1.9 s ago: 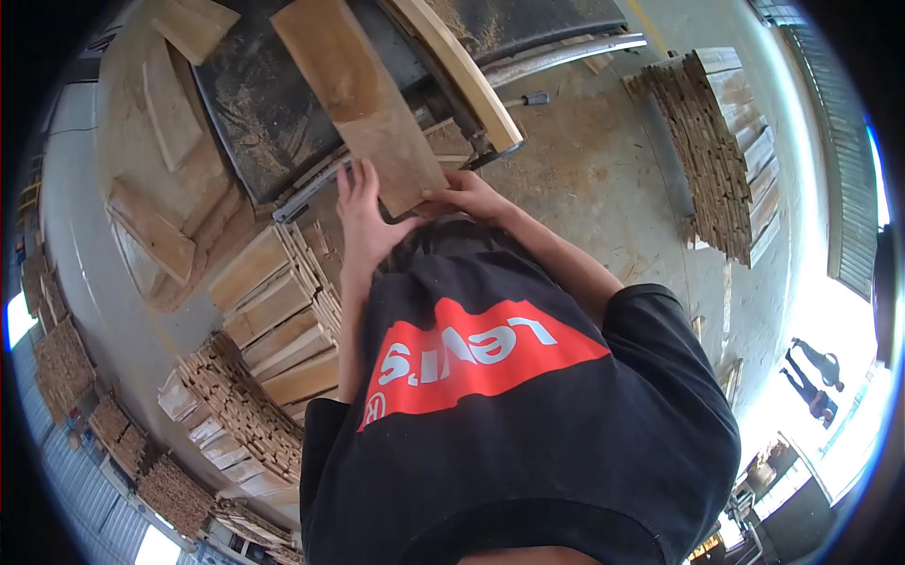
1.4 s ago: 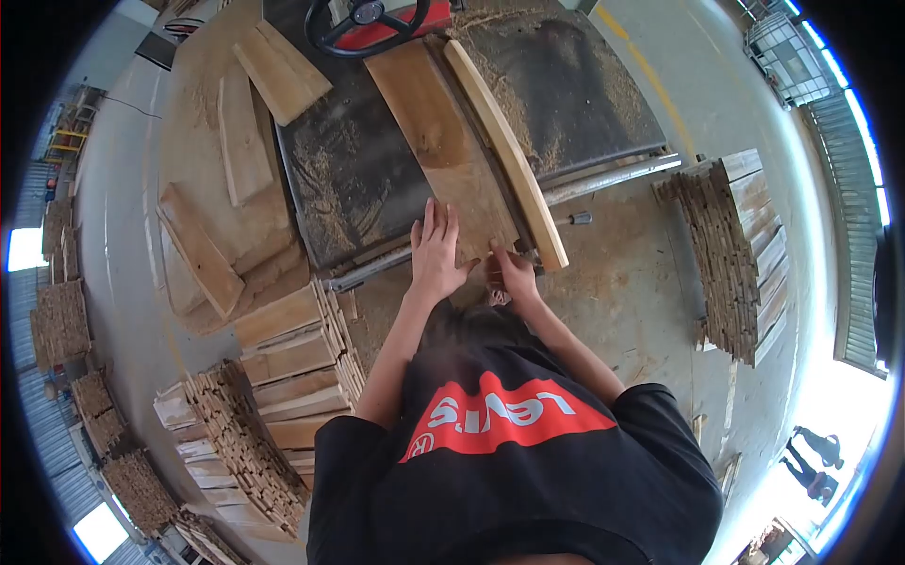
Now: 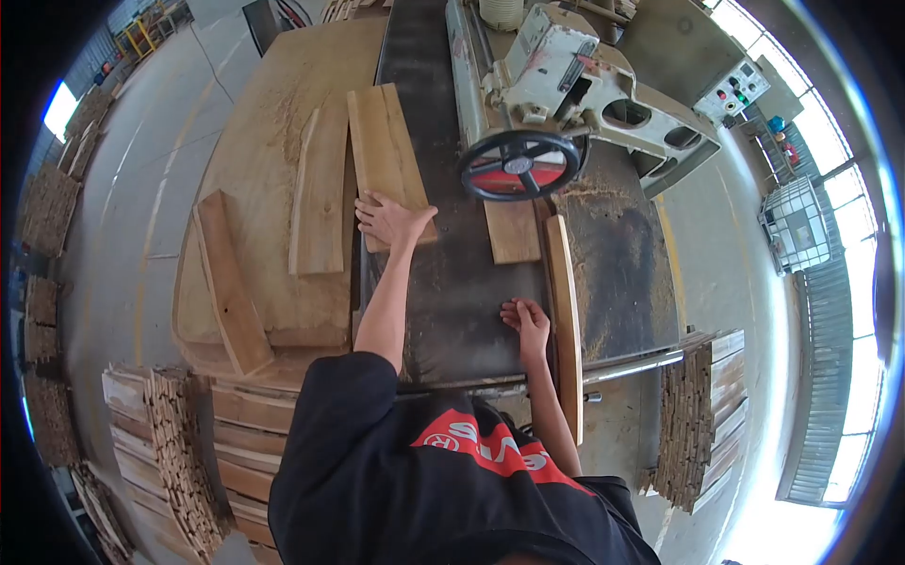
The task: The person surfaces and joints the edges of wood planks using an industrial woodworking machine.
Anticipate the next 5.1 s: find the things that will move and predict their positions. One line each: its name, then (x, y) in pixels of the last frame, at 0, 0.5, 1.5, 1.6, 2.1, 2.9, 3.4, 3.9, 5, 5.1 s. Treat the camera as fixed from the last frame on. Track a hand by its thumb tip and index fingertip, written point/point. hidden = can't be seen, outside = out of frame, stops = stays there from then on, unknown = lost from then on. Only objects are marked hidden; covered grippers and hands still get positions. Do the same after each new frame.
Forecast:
wide light wood plank: (387, 162) (428, 343) (527, 372) (524, 363) (525, 336) (483, 213) (453, 170) (462, 182) hidden hidden
light wood plank with a knot: (320, 186) (320, 186) (320, 186) (320, 186) (320, 186) (320, 186) (317, 185) (383, 254) (511, 332) (511, 324)
left hand: (430, 211)/(364, 190) (400, 392)/(431, 364) (499, 432)/(474, 382) (502, 426)/(478, 377) (500, 408)/(478, 354) (496, 317)/(469, 255) (347, 225)/(300, 204) (381, 303)/(389, 284) (504, 424)/(487, 372) (507, 421)/(490, 367)
right hand: (524, 301)/(514, 299) (491, 355)/(482, 350) (513, 401)/(542, 377) (514, 386)/(540, 362) (520, 361)/(539, 342) (514, 267)/(527, 253) (513, 259)/(532, 240) (495, 341)/(506, 320) (519, 401)/(532, 379) (519, 385)/(532, 364)

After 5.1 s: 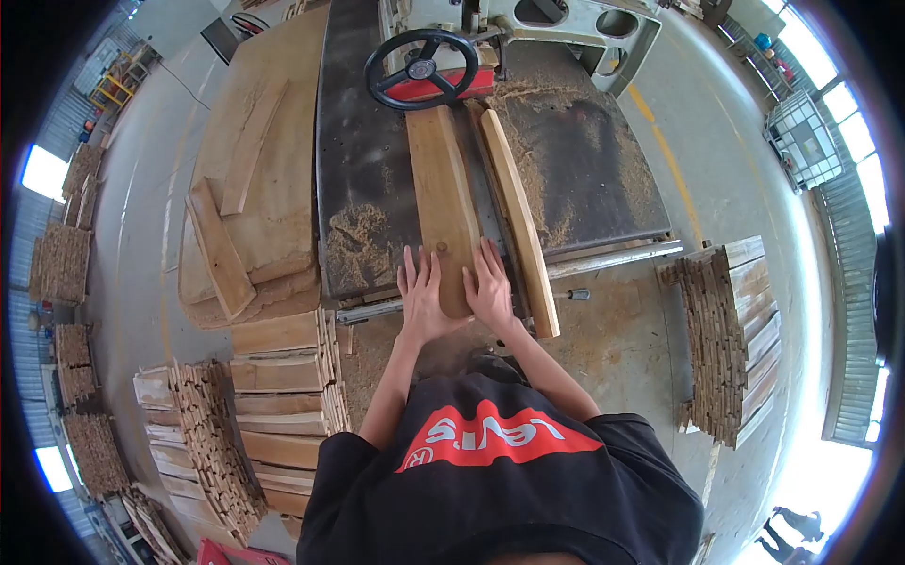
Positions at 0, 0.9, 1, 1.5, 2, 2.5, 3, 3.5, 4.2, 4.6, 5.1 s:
wide light wood plank: (333, 43) (333, 43) (333, 43) (333, 43) (333, 43) (333, 43) (333, 43) (333, 43) (333, 43) (333, 43) (309, 58)
light wood plank with a knot: (444, 206) (388, 100) (374, 94) (339, 88) (357, 95) stops
narrow brown wood plank: hidden (303, 71) (303, 71) (288, 102) (302, 177) (427, 214) (446, 229) (443, 236) (455, 177) (441, 138) (429, 121)
left hand: (468, 315)/(433, 254) (450, 223)/(416, 167) (437, 206)/(409, 158) (358, 147)/(325, 130) (340, 219)/(368, 199) (474, 296)/(454, 268) (445, 265)/(490, 263) (448, 269)/(484, 265) (509, 258)/(480, 228) (477, 208)/(468, 185) (372, 101)/(335, 104)
right hand: (471, 271)/(479, 245) (458, 173)/(458, 157) (454, 163)/(455, 149) (415, 164)/(418, 143) (406, 269)/(399, 235) (477, 339)/(483, 333) (496, 351)/(493, 320) (497, 355)/(501, 316) (498, 301)/(484, 316) (488, 254)/(478, 275) (476, 195)/(468, 212)

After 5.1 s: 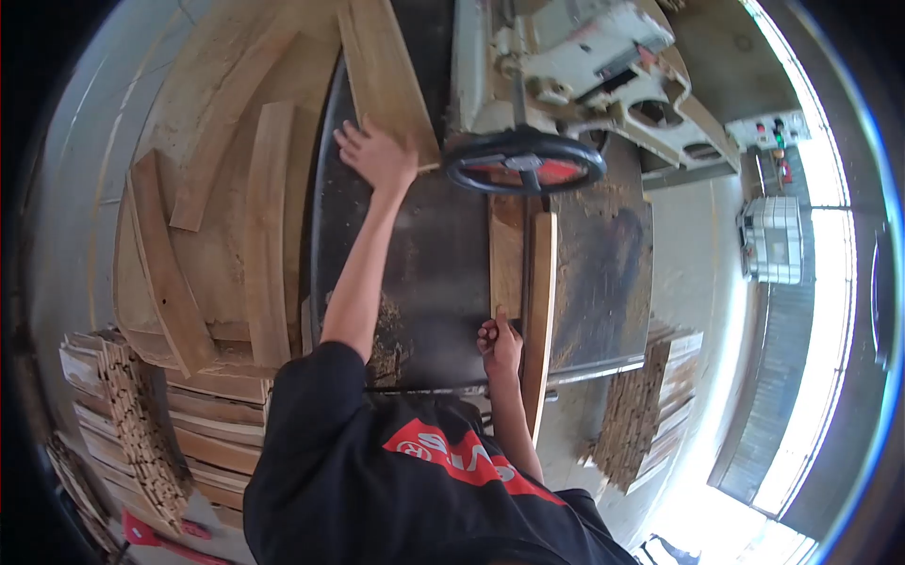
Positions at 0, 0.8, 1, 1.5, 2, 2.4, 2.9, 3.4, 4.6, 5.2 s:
wide light wood plank: (385, 82) (351, 516) outside outside (551, 533) (563, 494) (521, 338) (506, 276) hidden hidden
light wood plank with a knot: outside outside outside outside outside outside outside (394, 341) (523, 458) (535, 431)
left hand: (416, 131)/(364, 115) (326, 296)/(402, 270) (340, 358)/(412, 331) (435, 415)/(444, 390) (462, 421)/(466, 404) (476, 377)/(456, 344) (409, 230)/(371, 201) (382, 195)/(341, 157) (488, 449)/(469, 417) (460, 436)/(474, 402)
right hand: (502, 308)/(489, 326) (485, 376)/(478, 377) (462, 433)/(469, 423) (456, 487)/(489, 471) (481, 437)/(476, 420) (488, 413)/(470, 418) (494, 340)/(478, 350) (498, 286)/(486, 297) (479, 457)/(484, 443) (488, 432)/(475, 431)

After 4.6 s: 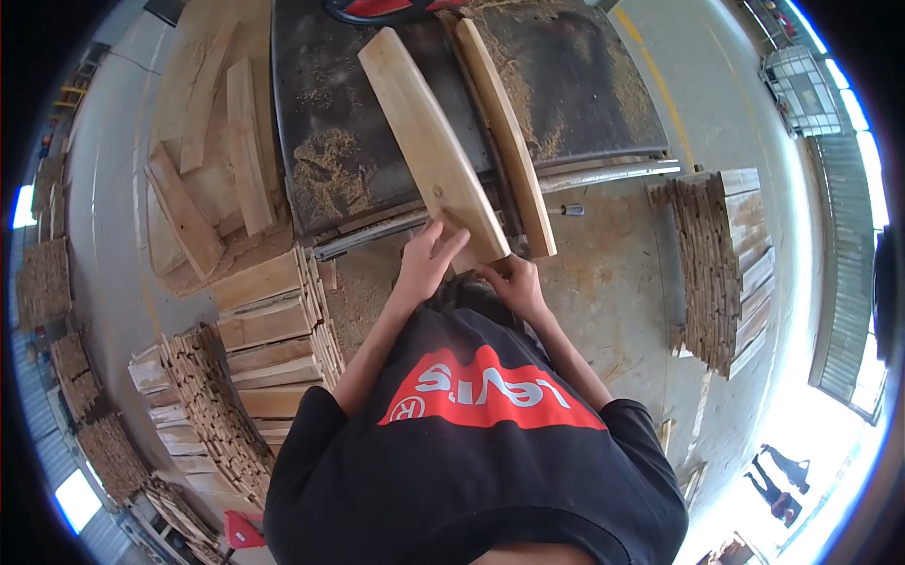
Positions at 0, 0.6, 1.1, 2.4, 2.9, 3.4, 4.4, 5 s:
light wood plank with a knot: (431, 148) (455, 133) (438, 89) (401, 34) (390, 19) hidden hidden hidden
narrow straight wood plank: (249, 147) (249, 147) (249, 147) (270, 140) (333, 149) (440, 129) (417, 63) (398, 37)
pale wavy-edged wood plank: (206, 96) (206, 96) (206, 96) (206, 96) (206, 96) (206, 96) (206, 96) (224, 103)
left hand: (466, 234)/(447, 215) (456, 254)/(450, 198) (445, 196)/(433, 144) (247, 154)/(274, 132) (331, 165)/(356, 150) (417, 169)/(436, 164) (227, 110)/(233, 110) (222, 141)/(233, 145)
right hand: (480, 269)/(488, 258) (486, 240)/(477, 249) (467, 182)/(456, 199) (412, 58)/(416, 64) (426, 237)/(416, 186) (478, 250)/(465, 256) (451, 108)/(450, 132) (372, 121)/(381, 114)

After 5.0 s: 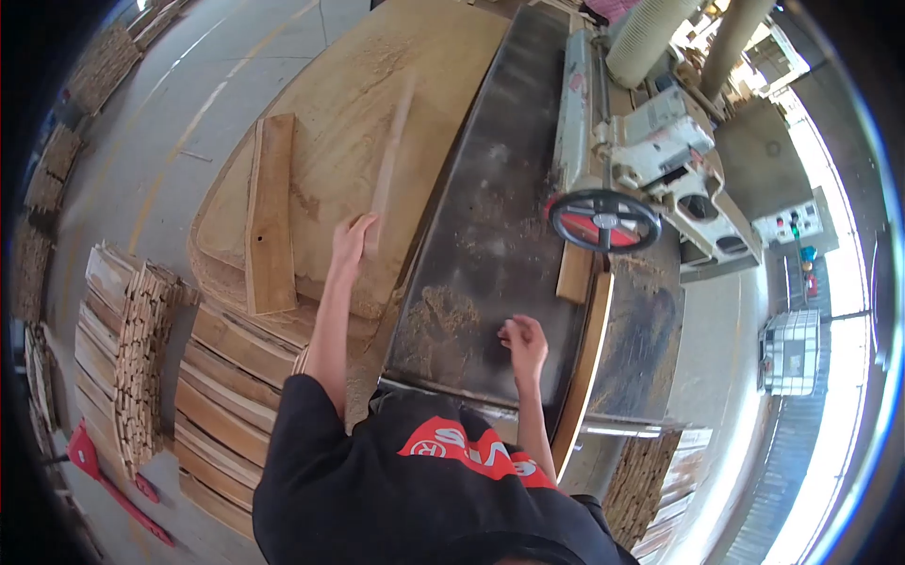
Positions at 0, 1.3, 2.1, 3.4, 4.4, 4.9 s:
pale wavy-edged wood plank: (389, 162) (527, 379) (558, 324) (559, 311) stops
left hand: (372, 214)/(370, 216) (501, 485)/(508, 446) (549, 412)/(542, 355) (564, 380)/(551, 326) (558, 372)/(549, 326) (555, 375)/(549, 327)
right hand: (509, 323)/(515, 317) (501, 475)/(500, 472) (533, 398)/(518, 407) (543, 369)/(527, 375) stops

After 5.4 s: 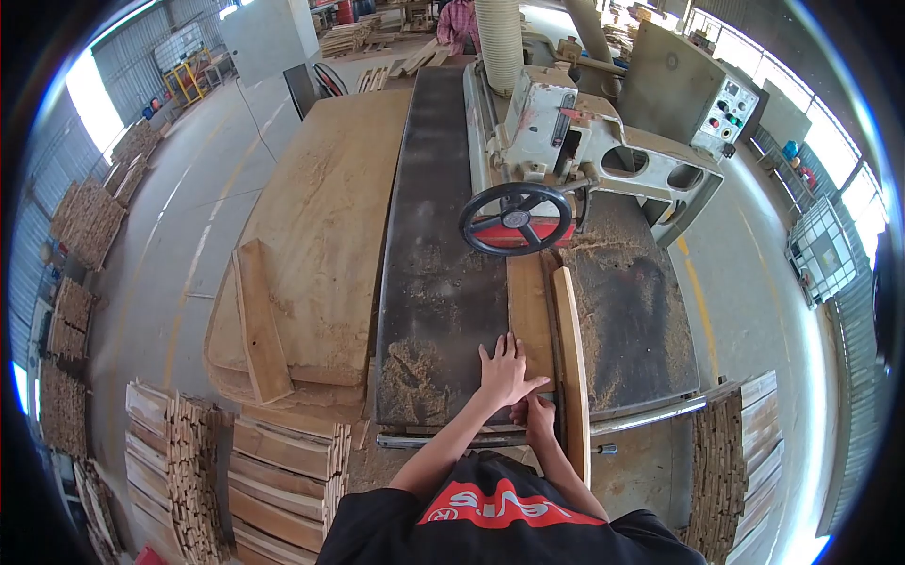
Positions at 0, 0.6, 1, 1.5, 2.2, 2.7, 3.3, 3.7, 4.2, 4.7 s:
left hand: (545, 380)/(515, 339) (543, 380)/(515, 340) (540, 375)/(516, 340) (534, 371)/(516, 340) (534, 374)/(516, 340) (537, 375)/(516, 341) (555, 509)/(572, 501) (573, 503)/(593, 505) (580, 511)/(607, 509) unknown

